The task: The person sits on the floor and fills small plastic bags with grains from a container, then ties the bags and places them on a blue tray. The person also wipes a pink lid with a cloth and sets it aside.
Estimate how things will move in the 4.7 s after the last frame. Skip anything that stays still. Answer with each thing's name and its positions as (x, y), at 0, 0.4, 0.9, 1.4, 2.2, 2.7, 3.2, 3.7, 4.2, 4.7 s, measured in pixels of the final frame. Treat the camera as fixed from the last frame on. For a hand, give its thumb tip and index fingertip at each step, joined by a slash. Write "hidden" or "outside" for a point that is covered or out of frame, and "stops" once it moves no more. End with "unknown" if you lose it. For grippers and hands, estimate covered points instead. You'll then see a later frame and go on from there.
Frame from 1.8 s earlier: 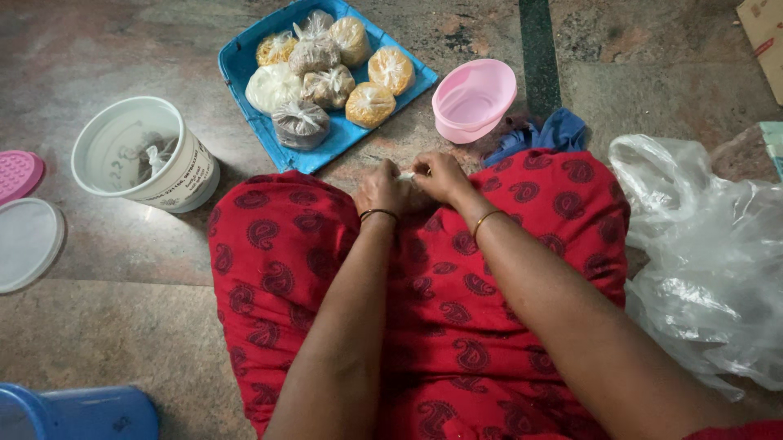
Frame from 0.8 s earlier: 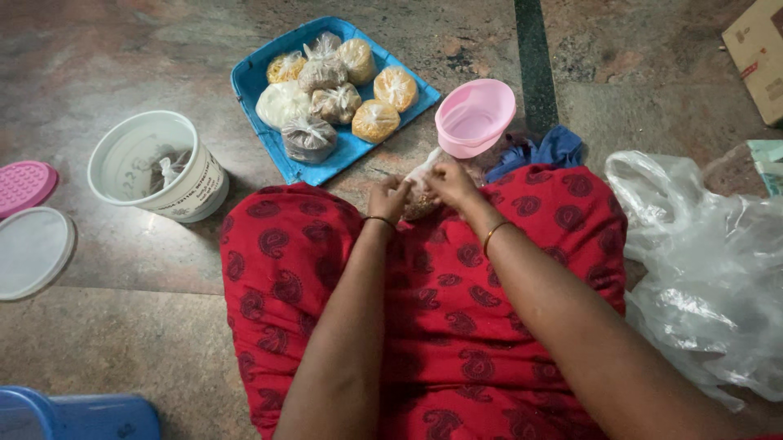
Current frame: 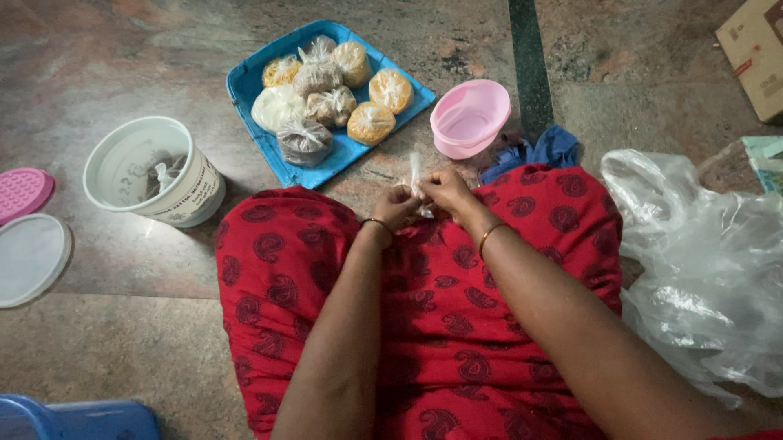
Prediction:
clear plastic bag of brown grains: (418, 202) (410, 192) (414, 196) (404, 180) (392, 165) (401, 164) (408, 174) (397, 168) stops
left hand: (419, 192)/(416, 197) (382, 174)/(385, 182) (391, 186)/(397, 184) (369, 146)/(375, 145) (377, 153)/(376, 159) (370, 156)/(375, 148) (377, 148)/(382, 166) (387, 161)/(374, 133) (382, 167)/(394, 148) (379, 163)/(390, 142)
right hand: (419, 180)/(418, 189) (427, 171)/(425, 179) (432, 181)/(428, 181) (430, 152)/(429, 161) (405, 138)/(409, 130) (431, 135)/(427, 137) (433, 143)/(427, 144) (409, 141)/(402, 134) (417, 144)/(405, 143) (409, 179)/(403, 169)

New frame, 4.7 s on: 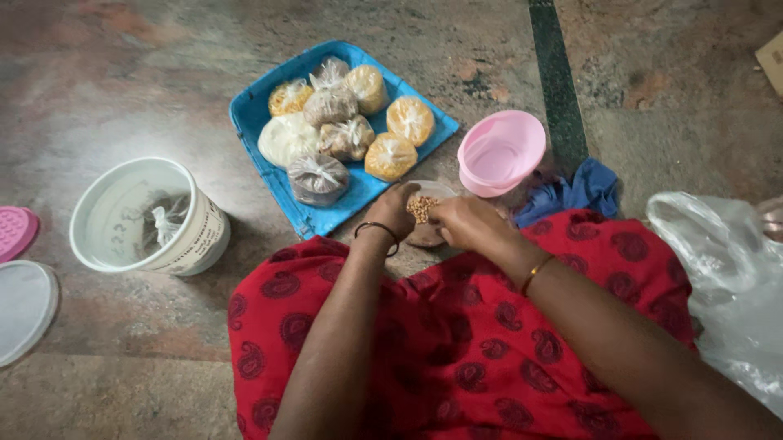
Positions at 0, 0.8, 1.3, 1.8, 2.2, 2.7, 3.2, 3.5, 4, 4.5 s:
clear plastic bag of brown grains: (426, 216) (429, 236) (443, 188) (400, 166) (394, 165) (406, 177) (422, 184) (419, 176) (403, 168) (408, 167)
pink plastic bowl: (500, 153) (500, 153) (500, 153) (500, 153) (512, 161) (458, 195) stops
left hand: (406, 210)/(418, 185) (414, 206)/(405, 174) (374, 163)/(384, 157) (337, 165)/(388, 137) (329, 169)/(374, 141) (355, 171)/(396, 151) (375, 171)/(412, 157) (365, 168)/(402, 151) (352, 169)/(389, 149) (349, 168)/(386, 146)
right hand: (442, 231)/(435, 218) (428, 211)/(421, 196) (457, 161)/(445, 154) (427, 123)/(423, 96) (477, 202)/(479, 185) (460, 145)/(451, 140) (449, 149)/(442, 126) (472, 127)/(471, 109) (436, 176)/(440, 143) (457, 159)/(454, 146)

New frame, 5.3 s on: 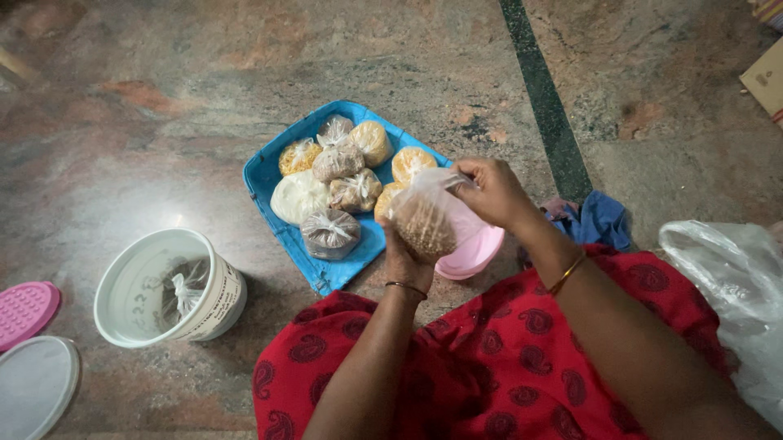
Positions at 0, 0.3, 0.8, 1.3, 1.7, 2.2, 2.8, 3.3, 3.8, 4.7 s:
clear plastic bag of brown grains: (428, 218) (426, 219) (422, 214) (406, 209) (403, 204) (396, 202) (412, 212) (411, 208) (416, 213) (432, 216)
pink plastic bowl: (469, 241) (469, 241) (469, 241) (469, 241) (469, 241) (463, 235) (449, 267) (459, 254) (468, 249) (468, 249)
left hand: (382, 218)/(415, 199) (421, 223)/(412, 204) (405, 208)/(402, 195) (360, 213)/(388, 190) (358, 212)/(388, 189) (348, 213)/(372, 191) (361, 209)/(384, 193) (358, 212)/(380, 195) (365, 213)/(386, 197) (377, 210)/(396, 199)
right hand: (447, 185)/(451, 182) (460, 176)/(460, 178) (463, 172)/(455, 171) (458, 210)/(452, 184) (466, 182)/(466, 180) (489, 275)/(468, 260) (468, 205)/(469, 197) (490, 233)/(483, 224) (492, 183)/(474, 178) (481, 175)/(478, 176)

